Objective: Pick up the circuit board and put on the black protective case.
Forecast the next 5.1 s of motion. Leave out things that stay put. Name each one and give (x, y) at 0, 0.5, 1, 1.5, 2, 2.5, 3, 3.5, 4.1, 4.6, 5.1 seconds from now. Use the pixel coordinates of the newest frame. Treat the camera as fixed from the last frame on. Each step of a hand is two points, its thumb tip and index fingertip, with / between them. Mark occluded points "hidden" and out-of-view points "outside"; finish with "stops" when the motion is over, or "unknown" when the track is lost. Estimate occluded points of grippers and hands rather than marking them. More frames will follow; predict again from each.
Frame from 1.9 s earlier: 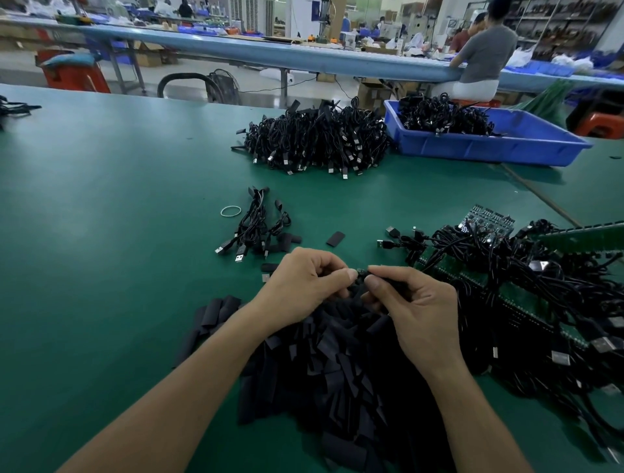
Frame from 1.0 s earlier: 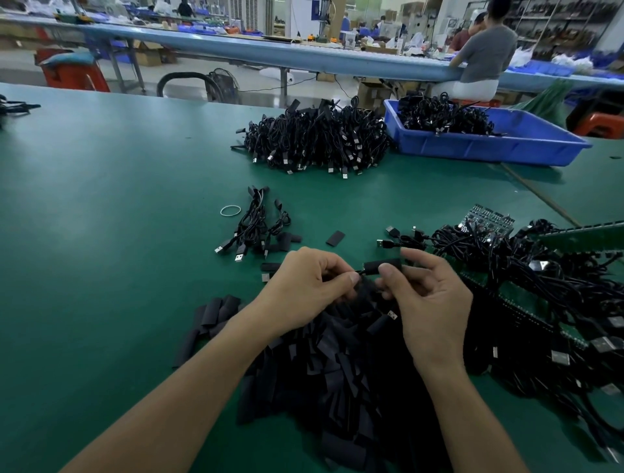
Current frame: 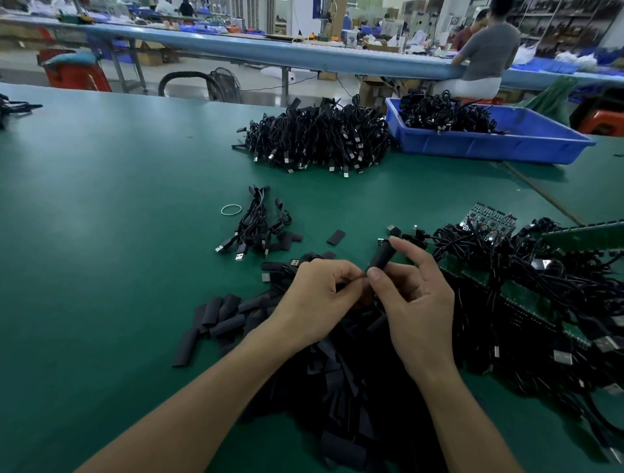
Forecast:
black USB cable with small circuit board: (365, 277) (374, 274) (348, 233) (264, 189) hidden hidden hidden hidden hidden hidden hidden
black protective sleeve: (382, 256) (396, 254) (420, 244) hidden hidden hidden hidden hidden hidden hidden hidden
circuit board panel with attached black cables: (489, 220) (489, 220) (489, 220) (487, 214) (459, 214) (443, 227) (441, 226) (473, 202) (475, 193) (440, 192) (545, 156)
black USB cable with small circuit board: hidden hidden hidden hidden hidden hidden hidden (402, 215) (383, 211) (399, 185) (291, 143)
left hand: (365, 276)/(367, 289) (374, 284)/(371, 282) (319, 245)/(318, 249) (252, 202)/(264, 184) (330, 205)/(325, 195) (421, 235)/(416, 239) (419, 236)/(423, 239) (389, 196)/(397, 202) (358, 173)/(361, 182) (400, 160)/(394, 165) (287, 104)/(298, 107)
right hand: (371, 269)/(391, 234) (383, 261)/(400, 235) (421, 248)/(440, 231) (480, 221)/(492, 189) (448, 218)/(447, 214) (428, 232)/(426, 237) (431, 230)/(419, 237) (468, 193)/(457, 202) (454, 183)/(460, 190) (416, 198)/(428, 195) (555, 149)/(576, 159)

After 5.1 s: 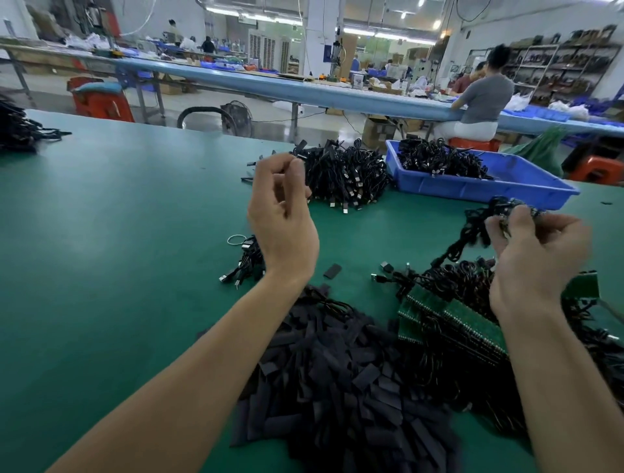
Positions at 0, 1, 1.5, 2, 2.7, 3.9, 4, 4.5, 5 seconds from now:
circuit board panel with attached black cables: (509, 215) (452, 284) stops
black USB cable with small circuit board: (293, 195) (335, 284) (327, 274) (331, 289) (342, 297) (345, 312) (344, 317) (345, 308) (346, 310)
black protective sleeve: hidden hidden hidden (368, 320) (375, 306) (368, 315) (366, 322) (369, 315) (369, 315)
left hand: (291, 163)/(299, 168) (324, 286)/(330, 276) (321, 277)/(328, 272) (324, 289)/(328, 286) (337, 297)/(338, 295) (338, 310)/(344, 306) (342, 318)/(345, 310) (344, 302)/(338, 311) (344, 305)/(337, 318)
right hand: (520, 208)/(535, 219) (378, 329)/(373, 313) (341, 323)/(354, 315) (354, 317)/(364, 324) (368, 306)/(370, 295) (356, 319)/(356, 303) (350, 326)/(347, 309) (360, 313)/(358, 303) (355, 316)/(356, 302)

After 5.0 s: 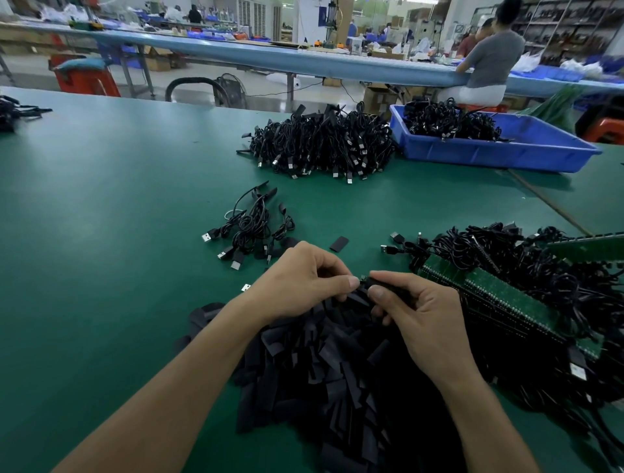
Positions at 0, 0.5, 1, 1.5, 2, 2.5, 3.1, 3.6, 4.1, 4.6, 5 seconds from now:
circuit board panel with attached black cables: (483, 249) (483, 249) (483, 249) (483, 249) (483, 249) (483, 249) (483, 249) (485, 228) (439, 236) (414, 245) (428, 228)
black USB cable with small circuit board: (360, 283) (360, 289) (365, 277) (370, 275) (375, 272) (352, 274) (266, 200) (249, 207) hidden hidden hidden
black protective sleeve: (384, 288) (381, 289) (385, 268) (388, 263) (395, 261) (420, 258) (273, 190) hidden hidden hidden hidden
left hand: (355, 278)/(348, 292) (356, 284)/(354, 298) (359, 276)/(361, 287) (365, 273)/(368, 283) (371, 273)/(373, 283) (344, 289)/(344, 277) (249, 213)/(249, 208) (322, 213)/(323, 199) (418, 245)/(415, 247) (403, 254)/(404, 263) (352, 203)/(355, 212)
right hand: (368, 290)/(369, 274) (367, 289)/(366, 274) (386, 271)/(404, 250) (382, 273)/(408, 245) (390, 268)/(413, 237) (418, 262)/(436, 253) (444, 257)/(453, 224) (479, 223)/(477, 205) (435, 237)/(440, 223) (414, 240)/(401, 251) (440, 207)/(440, 224)

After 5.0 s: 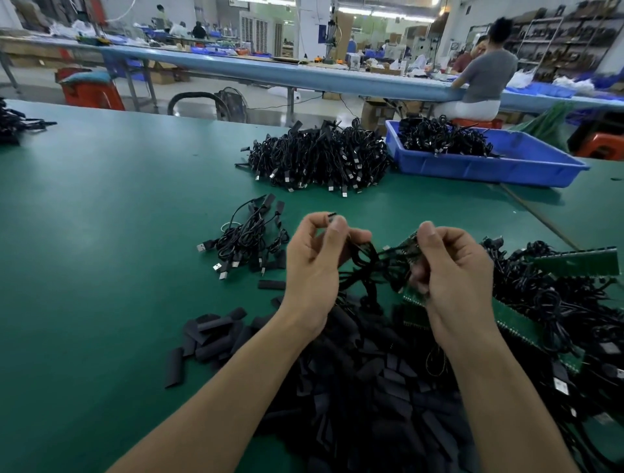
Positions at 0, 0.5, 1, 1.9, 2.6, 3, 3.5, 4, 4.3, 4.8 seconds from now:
circuit board panel with attached black cables: (413, 244) (389, 218) (424, 212) (381, 203) (494, 181) (438, 237) stops
black USB cable with small circuit board: (353, 246) (377, 235) (327, 230) (385, 239) (249, 168) (286, 185) (313, 216) (327, 230) (341, 267) (351, 280)
black protective sleeve: hidden hidden hidden hidden hidden hidden hidden (364, 311) (379, 282) (377, 287)
left hand: (340, 220)/(344, 228) (388, 233)/(378, 234) (293, 205)/(297, 212) (387, 238)/(377, 234) (249, 168)/(253, 177) (284, 177)/(295, 185) (301, 221)/(309, 193) (318, 231)/(324, 222) (333, 259)/(338, 257) (341, 273)/(345, 275)
right hand: (425, 224)/(425, 240) (403, 197)/(410, 210) (447, 196)/(450, 211) (397, 182)/(403, 197) (516, 174)/(521, 188) (433, 228)/(447, 235) (344, 303)/(346, 296) (350, 309)/(347, 304) (379, 283)/(377, 277) (376, 287)/(376, 276)

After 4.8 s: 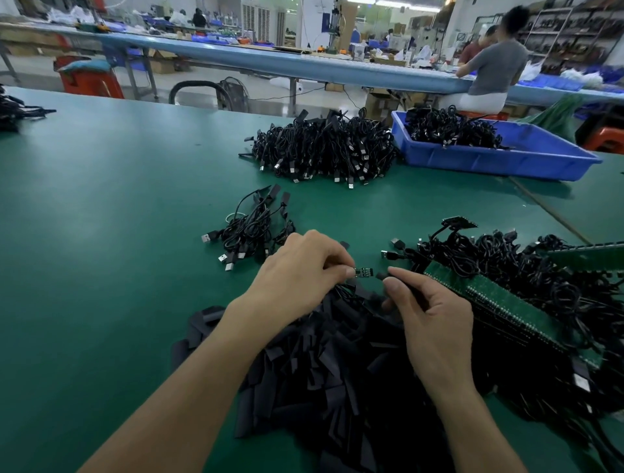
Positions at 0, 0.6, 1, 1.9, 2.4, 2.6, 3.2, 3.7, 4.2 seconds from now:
black USB cable with small circuit board: (362, 272) (371, 276) (371, 273) (374, 274) (363, 285) (361, 289) (371, 275) (369, 281) (369, 286)
black protective sleeve: (390, 279) (391, 281) (393, 278) (394, 278) (385, 288) (383, 291) (389, 282) (390, 284) (387, 287)
left hand: (352, 265)/(356, 266) (360, 268)/(363, 275) (357, 264)/(363, 271) (363, 271)/(362, 277) (355, 282)/(359, 281) (356, 285)/(359, 283) (366, 270)/(359, 279) (364, 276)/(358, 293) (365, 281)/(362, 297)
right hand: (389, 279)/(389, 268) (390, 280)/(388, 273) (391, 279)/(392, 266) (390, 279)/(396, 265) (376, 291)/(376, 275) (374, 293)/(373, 280) (388, 282)/(386, 274) (384, 283)/(383, 269) (382, 286)/(380, 273)

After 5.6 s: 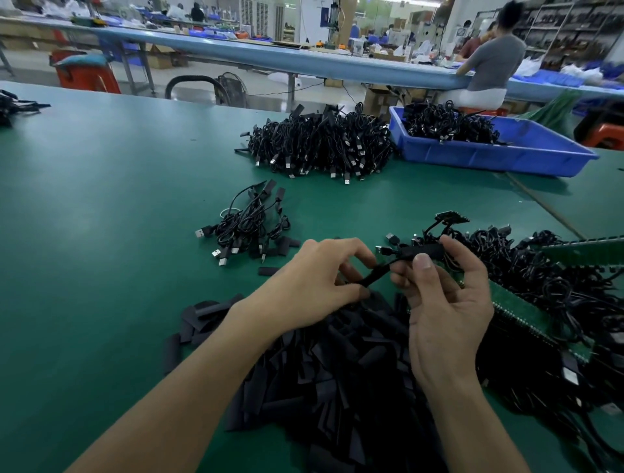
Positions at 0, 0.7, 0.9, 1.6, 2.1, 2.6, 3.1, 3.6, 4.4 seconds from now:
circuit board panel with attached black cables: (451, 217) (451, 217) (451, 217) (451, 217) (451, 217) (451, 217) (455, 140) (375, 206) (401, 191)
black USB cable with small circuit board: (376, 272) (260, 206) (249, 218) hidden hidden hidden hidden hidden hidden
black USB cable with sleeved end: hidden (316, 272) (325, 270) (332, 248) (275, 215) (254, 206) (240, 216) stops
left hand: (368, 290)/(377, 264) (266, 222)/(270, 203) (320, 272)/(345, 261) (318, 244)/(316, 244) (266, 227)/(272, 202) (270, 230)/(259, 208) (327, 185)/(334, 187) (369, 203)/(359, 206) (324, 182)/(335, 199)
right hand: (417, 257)/(440, 238) (356, 299)/(350, 272) (355, 300)/(363, 277) (411, 264)/(398, 269) (343, 304)/(346, 295) (449, 227)/(476, 193) (443, 146)/(454, 132) (369, 215)/(369, 217) (397, 189)/(400, 194)

